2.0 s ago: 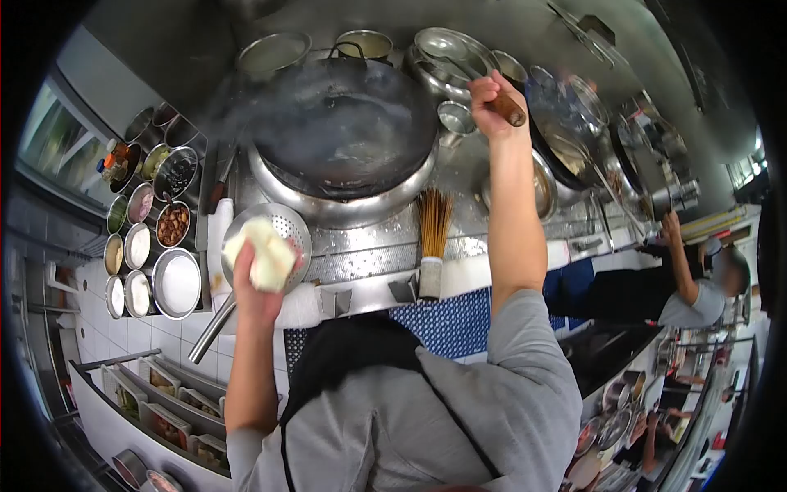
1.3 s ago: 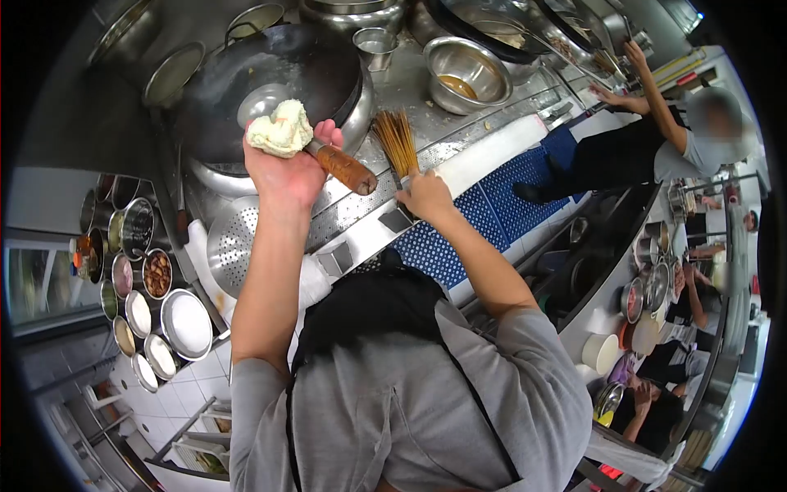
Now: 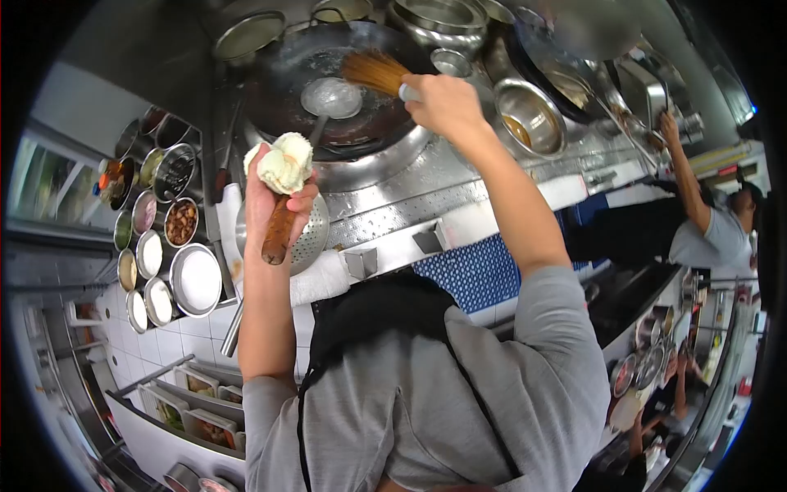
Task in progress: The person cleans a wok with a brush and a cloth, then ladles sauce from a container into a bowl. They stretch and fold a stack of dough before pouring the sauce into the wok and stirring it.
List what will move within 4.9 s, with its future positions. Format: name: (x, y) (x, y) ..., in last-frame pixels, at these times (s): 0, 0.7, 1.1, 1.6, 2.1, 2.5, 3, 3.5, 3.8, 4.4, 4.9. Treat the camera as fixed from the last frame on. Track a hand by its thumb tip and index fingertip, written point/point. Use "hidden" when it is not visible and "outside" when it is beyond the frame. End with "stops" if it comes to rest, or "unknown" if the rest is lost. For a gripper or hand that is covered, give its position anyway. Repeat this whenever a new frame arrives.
steel ladle with wooden handle: (315, 138) (357, 139) (364, 132) (329, 142) (301, 154) (304, 149) (254, 124) (242, 122) (226, 119) (354, 142) (454, 176)
bamboo wok brush: (387, 77) (458, 187) (458, 187) (458, 187) (429, 106) (354, 85) (367, 32) (328, 32) (381, 78) (444, 103) (505, 270)
wadded cream cloth: (282, 162) (330, 156) (340, 152) (291, 166) (263, 174) (258, 168) (231, 200) (232, 194) (230, 204) (323, 248) (460, 218)
left hand: (260, 146)/(298, 147) (305, 144)/(355, 146) (314, 139)/(366, 142) (271, 152)/(315, 156) (243, 160)/(277, 165) (234, 153)/(273, 150) (233, 209)/(220, 192) (228, 208)/(217, 194) (234, 216)/(216, 201) (320, 268)/(339, 224) (470, 228)/(457, 207)
right hand: (415, 105)/(413, 83) (486, 238)/(478, 242) (445, 220)/(435, 217) (488, 224)/(489, 225) (441, 164)/(456, 131) (372, 102)/(369, 90) (411, 58)/(419, 39) (370, 59)/(383, 37) (406, 96)/(413, 79) (477, 149)/(441, 144) (509, 316)/(489, 301)

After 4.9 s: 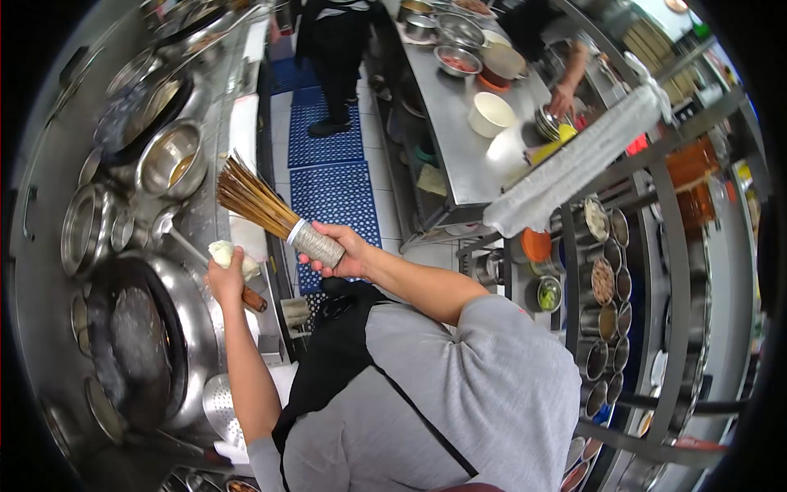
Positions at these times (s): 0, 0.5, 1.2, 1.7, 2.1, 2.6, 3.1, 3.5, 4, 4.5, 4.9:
bamboo wok brush: (278, 216) (113, 283) (121, 375) (140, 370) (134, 342) (105, 310) (123, 328) (153, 378) (118, 324) (136, 294) (138, 330)
wadded cream cloth: (231, 257) (192, 322) (291, 443) (248, 445) (203, 419) (176, 329) (174, 332) (184, 354) (177, 358) (175, 365) (185, 413)
large black wok: (132, 338) (132, 338) (132, 338) (132, 338) (132, 338) (137, 352) (135, 361) (133, 359) (133, 359) (133, 359) (131, 366)
left hand: (239, 250)/(223, 258) (178, 321)/(179, 308) (280, 453)/(279, 443) (239, 444)/(235, 437) (201, 410)/(194, 414) (185, 327)/(170, 336) (184, 333)/(172, 341) (191, 345)/(171, 356) (157, 367)/(167, 353) (164, 365)/(165, 361) (170, 408)/(174, 409)
right hand: (316, 221)/(297, 243) (145, 288)/(137, 273) (125, 368)/(120, 365) (136, 375)/(133, 366) (126, 347)/(120, 338) (107, 304)/(98, 300) (123, 320)/(114, 318) (152, 374)/(142, 365) (120, 314)/(112, 308) (151, 294)/(145, 272) (168, 336)/(145, 312)

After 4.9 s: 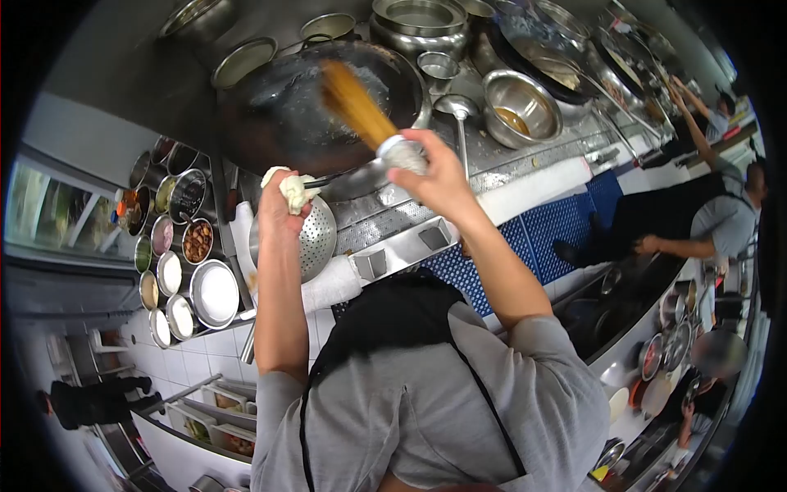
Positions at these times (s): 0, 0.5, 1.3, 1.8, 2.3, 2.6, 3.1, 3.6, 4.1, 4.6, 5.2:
bamboo wok brush: (371, 121) (315, 146) (325, 133) (375, 157) (457, 212) (401, 101) (298, 97) (321, 95) (330, 108) (346, 116) (340, 133)
wadded cream cloth: (290, 188) (282, 185) (295, 193) (279, 223) (324, 174) (339, 160) (335, 165) (362, 155) (363, 154) (366, 175) (369, 171)
large black wok: (320, 108) (319, 102) (329, 82) (303, 111) (330, 105) (333, 101) (326, 100) (323, 100) (328, 99) stops
left hand: (291, 168)/(291, 173) (288, 166)/(287, 168) (309, 187)/(293, 178) (283, 213)/(277, 207) (319, 159)/(323, 161) (334, 149)/(335, 152) (334, 152)/(335, 156) (373, 166)/(351, 152) (369, 167)/(350, 153) (373, 189)/(360, 166) (373, 186)/(360, 164)
right hand: (390, 175)/(404, 136) (344, 188)/(346, 155) (349, 190)/(360, 150) (415, 218)/(421, 178) (473, 234)/(476, 217) (440, 153)/(434, 111) (308, 113)/(314, 96) (334, 108)/(337, 91) (347, 119)/(345, 100) (366, 124)/(363, 109) (372, 136)/(360, 120)

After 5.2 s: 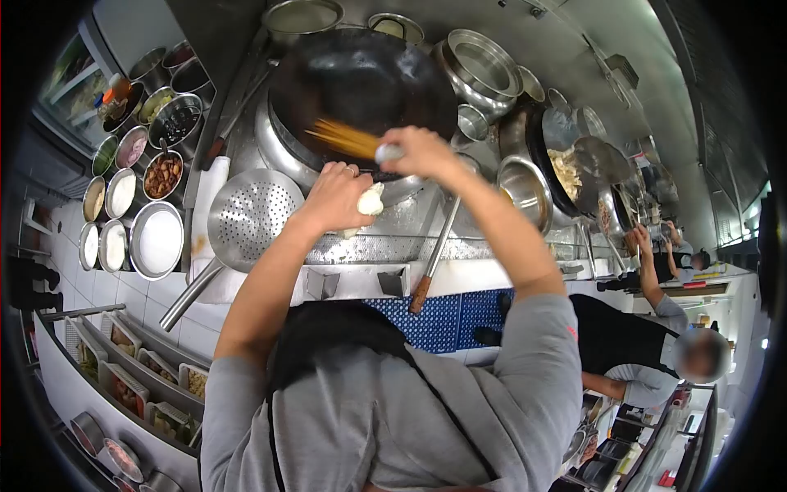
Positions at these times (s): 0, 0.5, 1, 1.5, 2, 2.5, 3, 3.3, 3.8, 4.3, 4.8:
steel ladle with wooden handle: (445, 230) (445, 230) (445, 230) (445, 230) (445, 230) (450, 244) (460, 261) (473, 278) (390, 306) (364, 303) (388, 308)
bamboo wok brush: (357, 143) (455, 181) (428, 249) stops
wadded cream cloth: (370, 200) (365, 204) (375, 209) (323, 327) (239, 399) (256, 365) (305, 350) (390, 331) (403, 276) (377, 255) (405, 274)
beige rag: hidden hidden hidden (355, 295) (355, 319) (341, 295) stops
left hand: (366, 217)/(364, 188) (362, 223)/(362, 192) (372, 224)/(369, 195) (327, 337)/(331, 306) (250, 402)/(238, 394) (265, 369)/(249, 358) (316, 351)/(316, 336) (406, 326)/(403, 314) (414, 275)/(422, 259) (390, 259)/(405, 245) (406, 266)/(430, 259)
right hand: (390, 168)/(386, 145) (437, 205)/(457, 200) (378, 303)/(382, 307) (345, 313)/(352, 307) (379, 361)/(379, 356) (436, 289)/(429, 288) (434, 299)/(437, 298) (440, 332)/(443, 332) (361, 397)/(367, 394) (347, 386)/(357, 396) (349, 413)/(366, 421)

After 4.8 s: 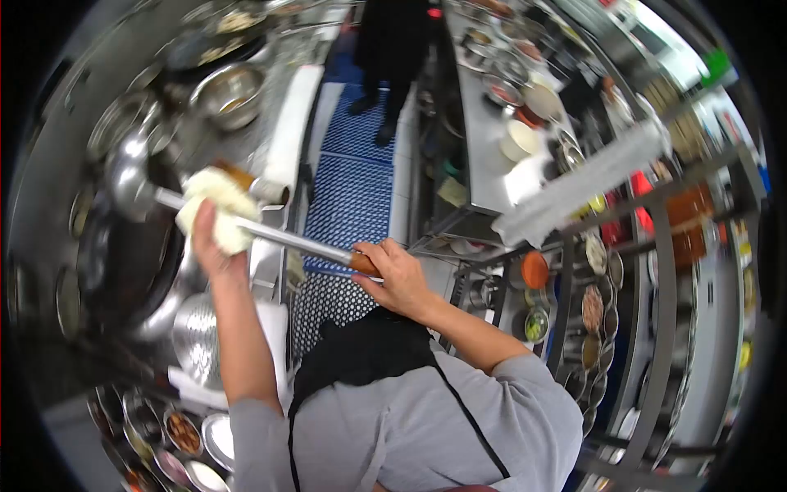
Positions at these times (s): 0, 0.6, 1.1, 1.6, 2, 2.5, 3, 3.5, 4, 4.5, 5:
steel ladle with wooden handle: (240, 223) (257, 235) (246, 228) (279, 209) (397, 161) (460, 145) (435, 142) (328, 127) (192, 204) (191, 193) (244, 149)
wadded cream cloth: (218, 207) (236, 214) (282, 238) (328, 212) (425, 151) (490, 152) (457, 127) (343, 130) (227, 246) (178, 240) (164, 222)
left hand: (203, 205)/(211, 183) (218, 213)/(231, 183) (278, 240)/(271, 193) (334, 216)/(316, 176) (432, 148)/(414, 130) (502, 158)/(486, 144) (468, 129)/(448, 118) (356, 113)/(333, 116) (230, 231)/(219, 232) (189, 233)/(165, 243) (176, 212)/(159, 226)
right hand: (354, 272)/(366, 255) (370, 287)/(380, 273) (361, 304)/(369, 307) (379, 289)/(389, 284) (453, 249)/(466, 253) (485, 232)/(492, 241) (473, 215)/(473, 216) (420, 201)/(416, 193) (262, 225)/(269, 223) (254, 219)/(258, 216) (296, 176)/(301, 173)

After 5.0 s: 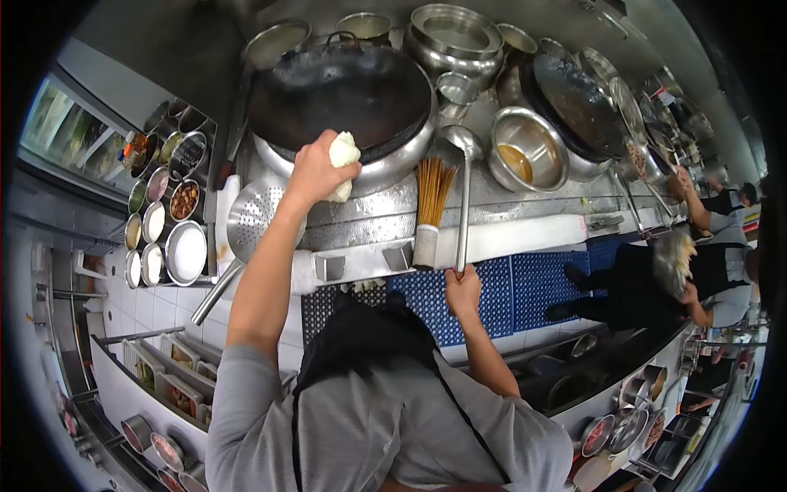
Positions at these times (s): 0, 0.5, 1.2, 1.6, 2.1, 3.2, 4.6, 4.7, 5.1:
steel ladle with wooden handle: (465, 203) (465, 217) (465, 217) (460, 219) (458, 204) outside (368, 134) (371, 142) (445, 216)
wadded cream cloth: (343, 156) (342, 200) (337, 187) (335, 171) (341, 161) (225, 313) (348, 265) (353, 265) (362, 267)
left hand: (355, 167)/(338, 150) (354, 209)/(339, 189) (349, 198)/(333, 176) (346, 180)/(330, 162) (349, 170)/(336, 155) (232, 307)/(225, 300) (348, 279)/(341, 241) (352, 281)/(345, 244) (364, 278)/(353, 244)
right hand: (451, 270)/(456, 274) (401, 306)/(407, 291) (411, 282)/(418, 267) (439, 281)/(449, 278) (448, 254)/(464, 232) outside (359, 178)/(370, 152) (364, 203)/(377, 175) (422, 275)/(446, 246)

